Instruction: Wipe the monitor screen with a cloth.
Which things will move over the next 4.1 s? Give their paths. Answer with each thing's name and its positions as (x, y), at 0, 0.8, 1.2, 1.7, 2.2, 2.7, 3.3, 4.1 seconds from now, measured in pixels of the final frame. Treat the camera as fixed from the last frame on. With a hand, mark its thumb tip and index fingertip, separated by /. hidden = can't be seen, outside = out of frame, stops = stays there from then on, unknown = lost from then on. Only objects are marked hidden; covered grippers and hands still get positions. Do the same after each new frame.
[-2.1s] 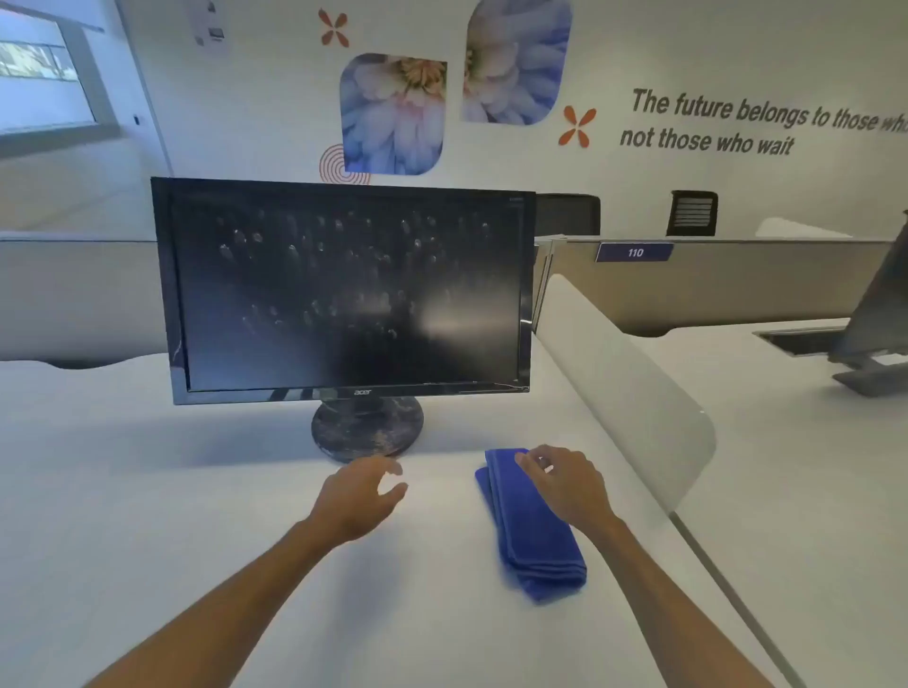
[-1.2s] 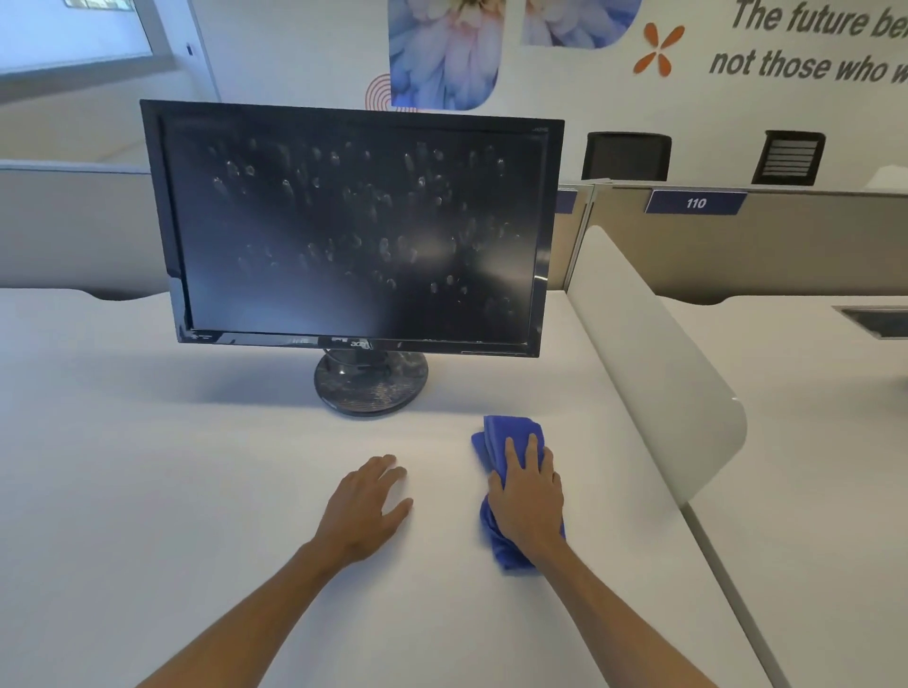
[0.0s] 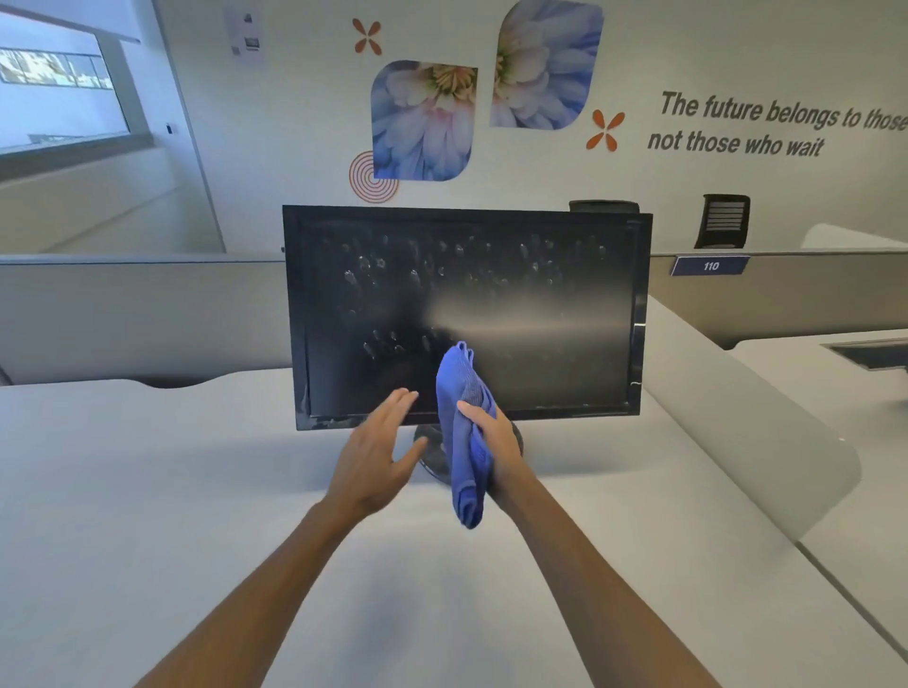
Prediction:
blue folded cloth: (464, 430) (339, 216) (333, 262) (347, 269) (378, 332) (416, 235) (450, 349) (501, 374)
left hand: (420, 432)/(410, 386) (281, 261)/(277, 185) (275, 267)/(287, 193) (280, 268)/(296, 199) (290, 273)/(302, 206) (308, 266)/(312, 205) (362, 271)/(370, 208) (399, 268)/(417, 206)
right hand: (452, 403)/(454, 389) (357, 255)/(328, 220) (353, 308)/(318, 278) (369, 304)/(332, 276) (391, 376)/(351, 349) (427, 269)/(392, 237) (453, 374)/(418, 367) (504, 409)/(468, 392)

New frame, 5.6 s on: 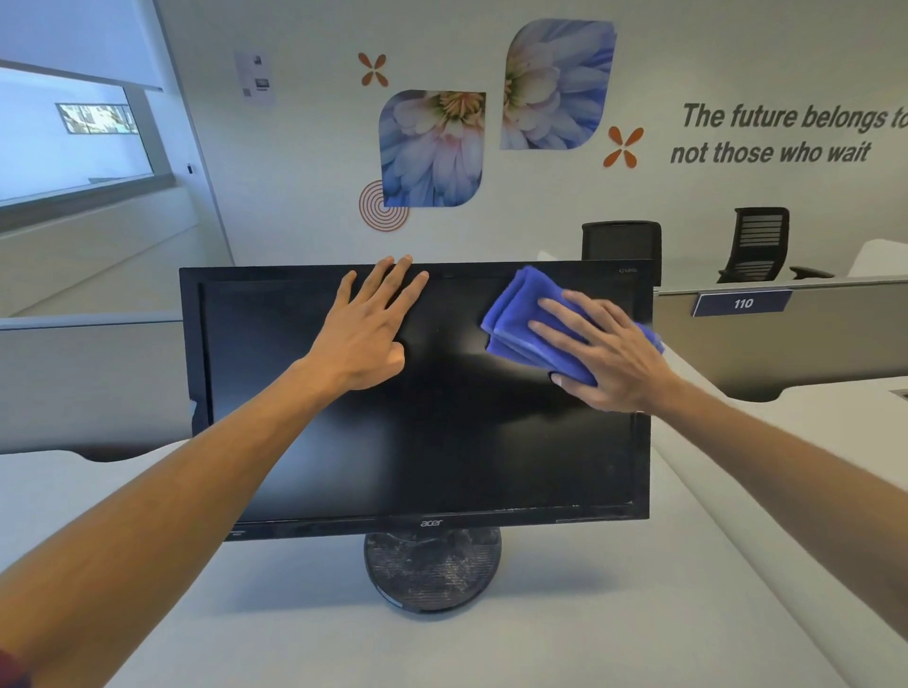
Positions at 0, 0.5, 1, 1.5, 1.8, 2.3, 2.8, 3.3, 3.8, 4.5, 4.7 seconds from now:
blue folded cloth: (560, 329) (583, 349) (592, 443) (650, 318) (640, 379) (640, 541) (544, 391) (552, 453) (541, 504) (520, 536) (401, 545)
left hand: (390, 340)/(420, 268) (409, 336)/(439, 267) (411, 339)/(444, 268) (412, 340)/(444, 270) (413, 342)/(444, 271) (406, 347)/(431, 271) (319, 351)/(323, 273) (266, 372)/(261, 297) (236, 450)/(225, 373) (215, 515)/(214, 431) (202, 537)/(208, 451)
right hand: (554, 379)/(537, 325) (593, 378)/(561, 338) (593, 477)/(564, 434) (626, 315)/(631, 260) (605, 390)/(623, 337) (615, 550)/(616, 493) (533, 433)/(511, 387) (558, 480)/(521, 440) (548, 533)/(514, 496) (520, 555)/(513, 505) (405, 545)/(401, 494)

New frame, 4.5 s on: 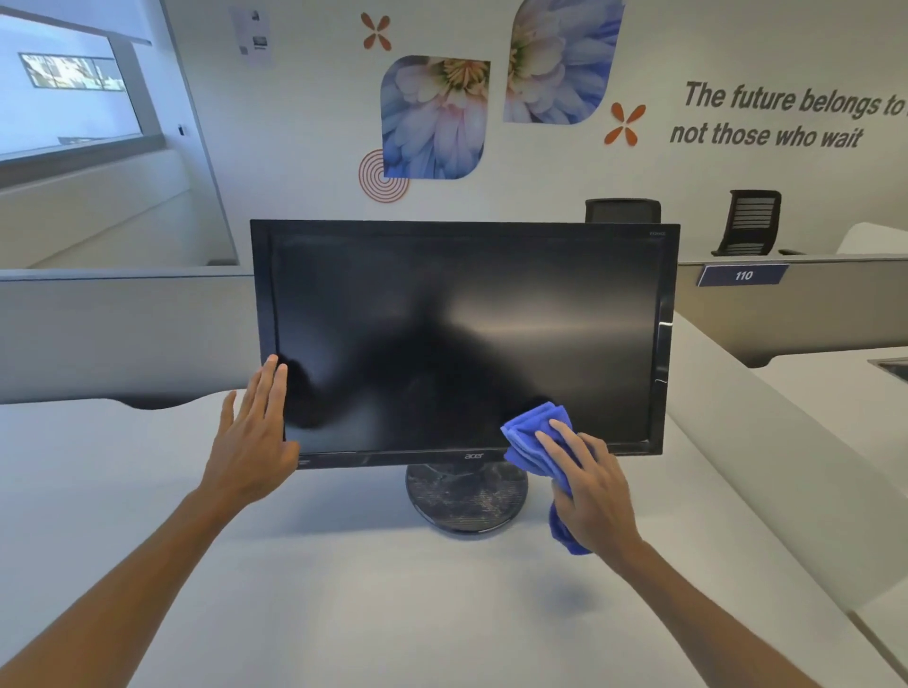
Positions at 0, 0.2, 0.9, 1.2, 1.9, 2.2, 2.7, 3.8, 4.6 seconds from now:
blue folded cloth: (553, 465) (457, 467) (316, 500) (321, 511) (431, 511) (515, 506) (594, 505) (621, 500) (654, 500)
left hand: (285, 445)/(283, 370) (274, 464)/(278, 389) (274, 456)/(268, 401) (281, 465)/(272, 403) (311, 509)/(307, 435) (377, 530)/(386, 451) (391, 544)/(407, 463) (392, 549)/(406, 468) (393, 537)/(405, 464)
right hand: (553, 481)/(548, 439) (461, 467)/(454, 426) (269, 487)/(288, 443) (280, 494)/(292, 456) (403, 471)/(410, 441) (480, 470)/(486, 442) (571, 461)/(579, 437) (605, 461)/(609, 440) (637, 457)/(644, 433)

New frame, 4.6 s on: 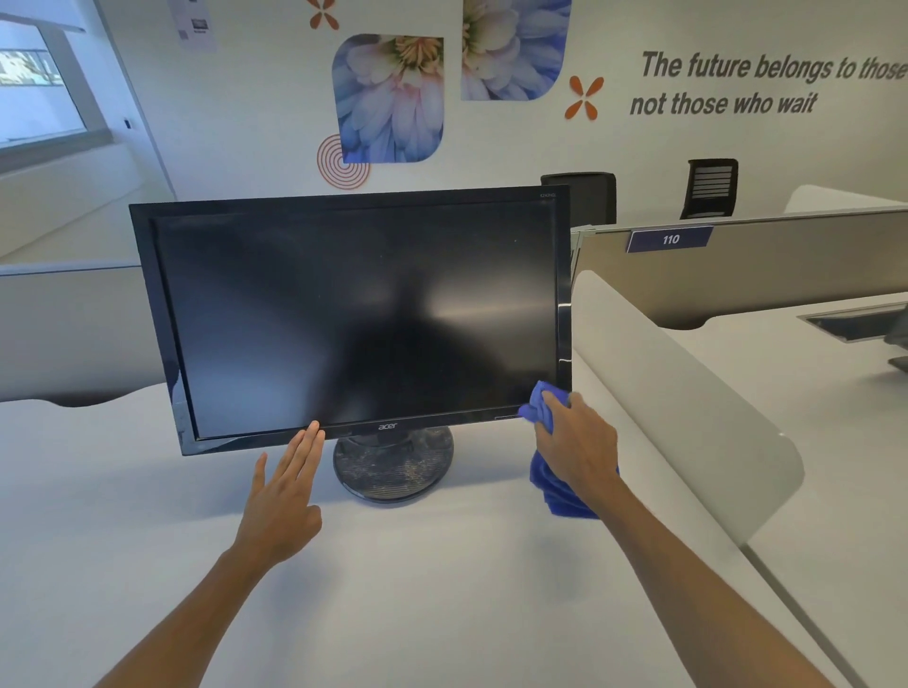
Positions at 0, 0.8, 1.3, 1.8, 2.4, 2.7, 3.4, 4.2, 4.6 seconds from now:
blue folded cloth: (559, 454) (572, 467) (579, 437) (554, 473) (453, 487) (369, 492) (228, 492) (308, 362) (323, 297)
left hand: (312, 507)/(321, 437) (315, 512)/(323, 438) (313, 508)/(323, 439) (310, 512)/(323, 440) (269, 511)/(267, 437) (211, 512)/(186, 438) (196, 506)/(186, 439) (183, 520)/(180, 443) (190, 518)/(183, 443)
right hand: (542, 414)/(552, 392) (557, 424)/(557, 395) (569, 394)/(567, 377) (539, 434)/(553, 404) (432, 445)/(440, 416) (337, 452)/(343, 424) (183, 451)/(196, 421) (315, 378)/(266, 366) (306, 329)/(287, 276)

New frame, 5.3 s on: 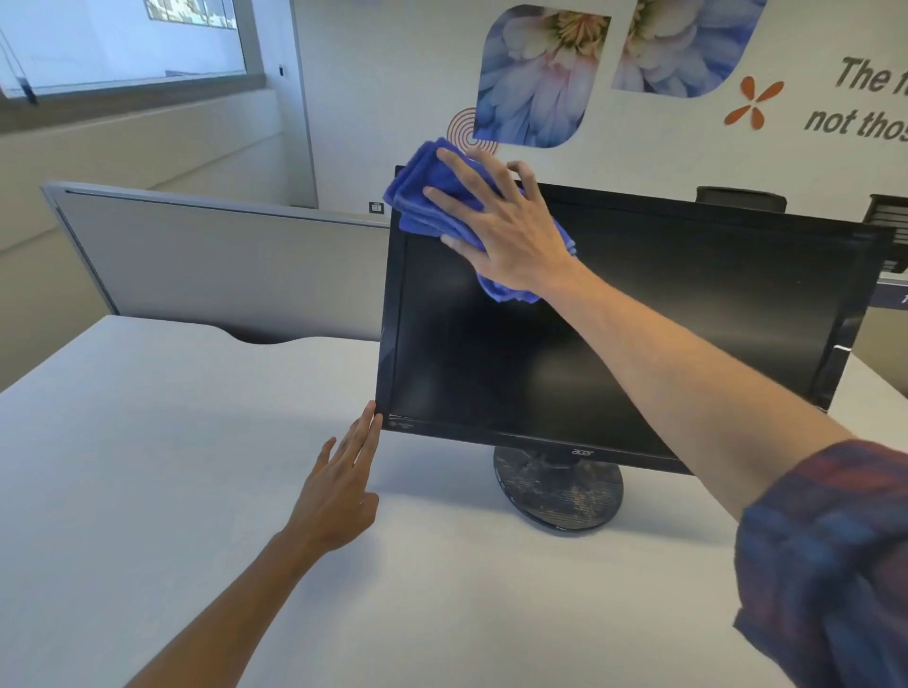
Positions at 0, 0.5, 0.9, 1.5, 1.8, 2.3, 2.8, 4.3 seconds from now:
blue folded cloth: (468, 216) (443, 400) (421, 464) (419, 495) (431, 491) (563, 515) (684, 538) (768, 458)
left hand: (370, 490)/(377, 417) (363, 487)/(369, 418) (369, 483)/(369, 415) (365, 482)/(369, 418) (373, 483)/(375, 420) (399, 518)/(417, 440) (452, 527)/(474, 446) (455, 463)/(466, 391)
right hand: (451, 243)/(433, 196) (434, 439)/(403, 390) (394, 449)/(392, 398) (377, 458)/(394, 410) (392, 450)/(405, 409) (523, 459)/(529, 421) (642, 480)/(650, 442) (798, 417)/(799, 403)

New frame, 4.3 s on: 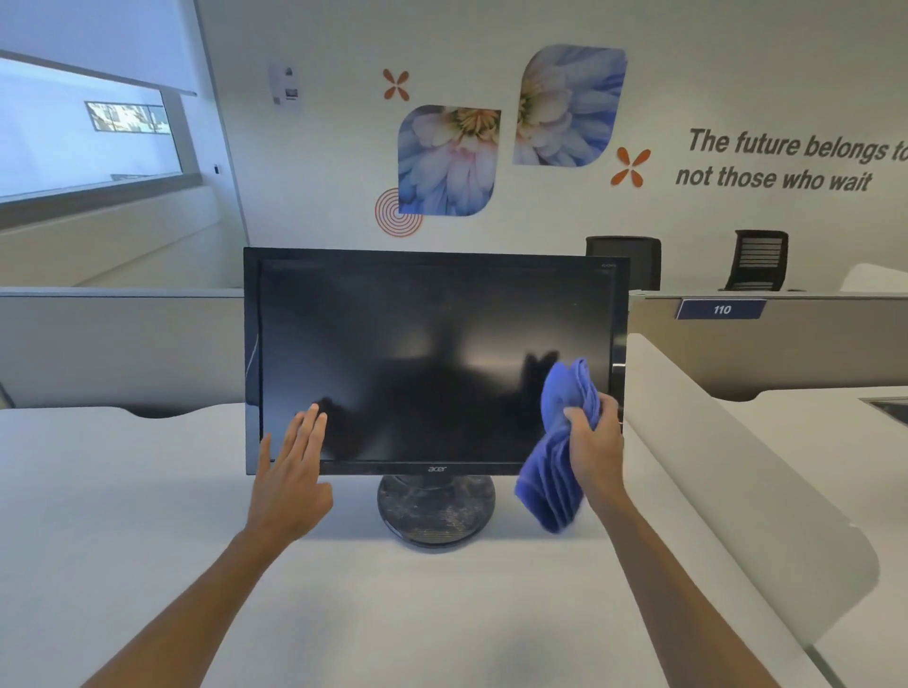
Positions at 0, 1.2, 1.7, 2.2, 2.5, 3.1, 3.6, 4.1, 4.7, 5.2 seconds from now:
blue folded cloth: (559, 444) (292, 264) (348, 278) (472, 281) (539, 285) (621, 292) (634, 288) (630, 298) (619, 378) (625, 496)
left hand: (316, 493)/(323, 427) (266, 379)/(251, 310) (273, 371)/(252, 301) (354, 310)/(358, 241) (373, 310)/(373, 240) (435, 305)/(444, 241) (443, 311)/(451, 243) (453, 315)/(464, 246) (459, 321)/(466, 249) (462, 321)/(467, 249)
right hand: (571, 407)/(576, 397) (271, 245)/(250, 216) (326, 260)/(317, 242) (449, 271)/(439, 241) (523, 275)/(514, 243) (611, 278)/(604, 248) (644, 266)/(639, 244) (635, 281)/(623, 273) (627, 351)/(630, 344) (624, 469)/(626, 458)

